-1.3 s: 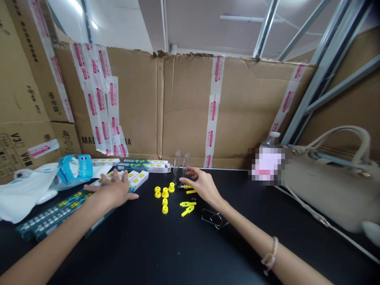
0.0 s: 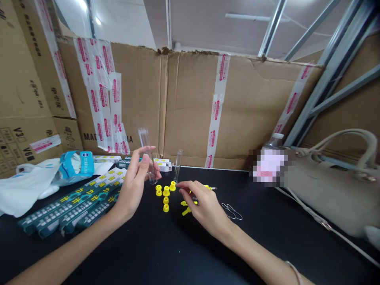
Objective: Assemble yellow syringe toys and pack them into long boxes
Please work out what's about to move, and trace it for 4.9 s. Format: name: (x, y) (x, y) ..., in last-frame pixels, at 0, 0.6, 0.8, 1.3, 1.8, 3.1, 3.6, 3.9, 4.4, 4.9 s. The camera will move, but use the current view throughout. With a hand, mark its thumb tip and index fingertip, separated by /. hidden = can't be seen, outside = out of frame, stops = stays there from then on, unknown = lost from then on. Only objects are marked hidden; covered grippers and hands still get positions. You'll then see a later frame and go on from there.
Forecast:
clear plastic syringe barrel: (147, 154) (160, 175) (162, 171) (148, 172) (146, 169) stops
yellow plunger rod: (196, 190) (196, 190) (198, 190) (196, 177) (191, 185) (175, 196) (180, 192) (188, 193) (188, 195) (197, 191)
yellow round cap: (166, 201) (166, 201) (166, 201) (166, 201) (166, 201) (159, 201) (166, 195) (174, 200) (178, 202) (182, 201)
left hand: (150, 154)/(155, 150) (164, 174)/(164, 172) (165, 175)/(163, 173) (151, 174)/(148, 172) (150, 190)/(134, 190) (158, 201)/(163, 199) (167, 198)/(170, 193) (178, 204)/(177, 202) (180, 199)/(181, 202) (184, 207)/(175, 174)
right hand: (182, 191)/(176, 188) (208, 184)/(201, 185) (202, 190)/(197, 191) (203, 180)/(197, 179) (200, 185)/(190, 184) (188, 197)/(178, 193) (192, 193)/(180, 189) (196, 189)/(181, 184) (192, 190)/(186, 194) (195, 195)/(189, 180)

